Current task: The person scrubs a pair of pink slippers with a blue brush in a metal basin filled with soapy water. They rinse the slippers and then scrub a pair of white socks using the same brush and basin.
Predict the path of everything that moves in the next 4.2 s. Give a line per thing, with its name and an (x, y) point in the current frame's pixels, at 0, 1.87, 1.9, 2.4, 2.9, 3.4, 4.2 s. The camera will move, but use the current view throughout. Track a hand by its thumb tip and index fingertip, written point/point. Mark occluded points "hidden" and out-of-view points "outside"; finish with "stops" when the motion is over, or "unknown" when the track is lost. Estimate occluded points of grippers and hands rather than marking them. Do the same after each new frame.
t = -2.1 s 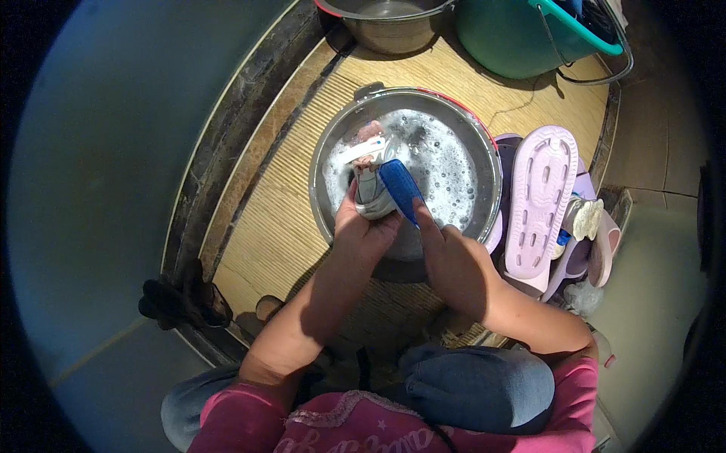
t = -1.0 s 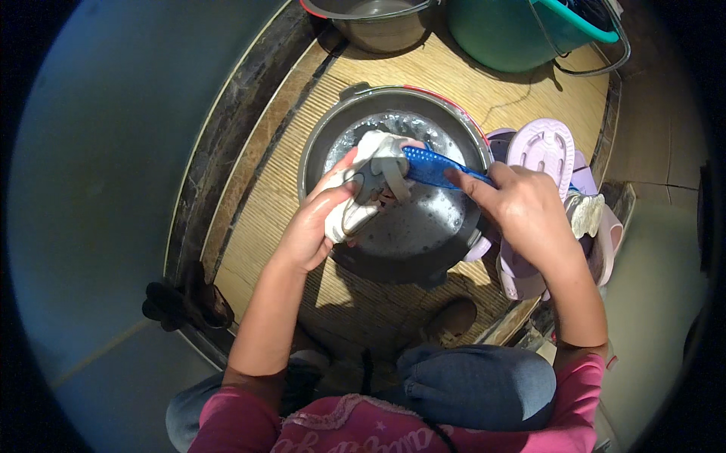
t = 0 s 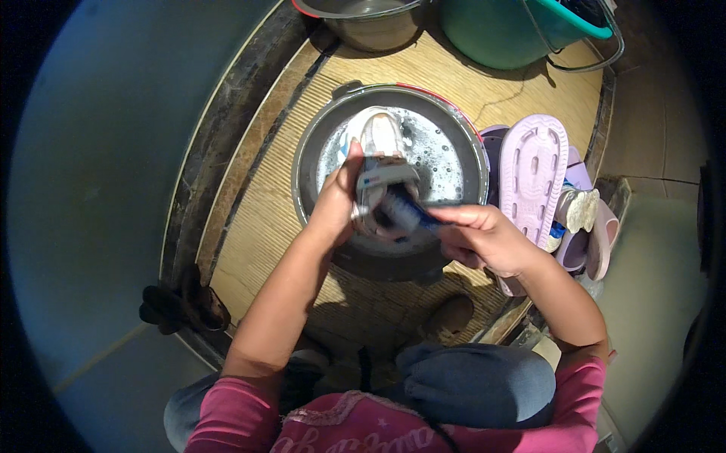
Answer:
small white child's sneaker: (380, 172) (381, 172) (378, 178) (386, 162) (375, 163) (358, 165) (364, 175)
blue scrub brush: (413, 211) (451, 150) (448, 151) (429, 163) (404, 161) (452, 136) (426, 183)
left hand: (354, 142)/(384, 160) (395, 200)/(346, 145) (396, 201)/(344, 145) (394, 195)/(362, 160) (393, 196)/(390, 181) (399, 188)/(335, 148) (348, 163)/(365, 146)
right hand: (443, 230)/(422, 213) (465, 195)/(474, 160) (464, 196)/(472, 161) (447, 208)/(450, 165) (425, 198)/(408, 164) (452, 191)/(465, 136) (440, 216)/(437, 175)

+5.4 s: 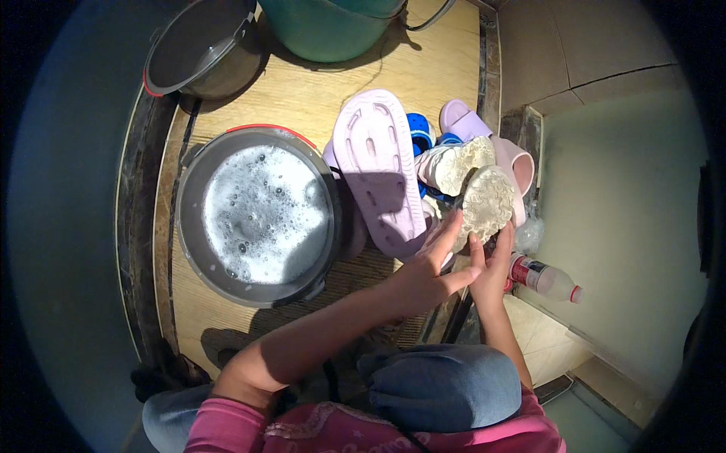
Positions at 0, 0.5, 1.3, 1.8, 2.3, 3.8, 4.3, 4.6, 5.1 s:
blue scrub brush: hidden hidden hidden hidden (261, 262) (304, 207) (317, 169) (262, 222) (158, 269)
small red and yellow brush: hidden hidden hidden hidden hidden hidden (301, 213) (274, 281) (172, 224)
left hand: (469, 270)/(453, 210) (436, 261)/(440, 237) (243, 223)/(242, 210) (240, 218)/(236, 205) (211, 218)/(190, 201) (291, 209)/(285, 207) (295, 213)/(291, 210) (280, 244)/(275, 242) (174, 244)/(171, 237)
right hand: (474, 236)/(503, 211) (476, 243)/(501, 220) (296, 228)/(289, 204) (293, 184)/(276, 169) (285, 257)/(288, 252) (344, 233)/(354, 226) (350, 209)/(350, 195) (310, 241)/(304, 214) (311, 276)/(295, 261)

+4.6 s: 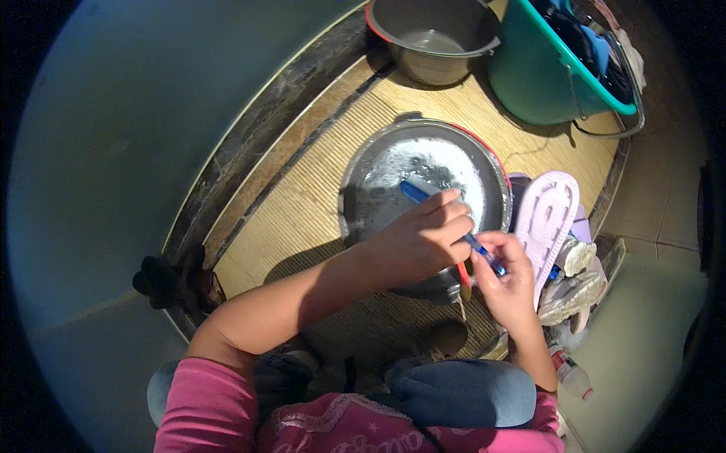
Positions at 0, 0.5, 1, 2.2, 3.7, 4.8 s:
blue scrub brush: (445, 219) (258, 184) (305, 139) (305, 139) hidden hidden
small red and yellow brush: (463, 277) (311, 155) (305, 163) (305, 163) hidden hidden
left hand: (451, 246)/(450, 243) (293, 173)/(294, 164) (373, 177)/(346, 186) (373, 173)/(358, 173) unknown
right hand: (474, 257)/(482, 234) (441, 284)/(438, 264) (460, 272)/(469, 278) (475, 264)/(483, 256) unknown

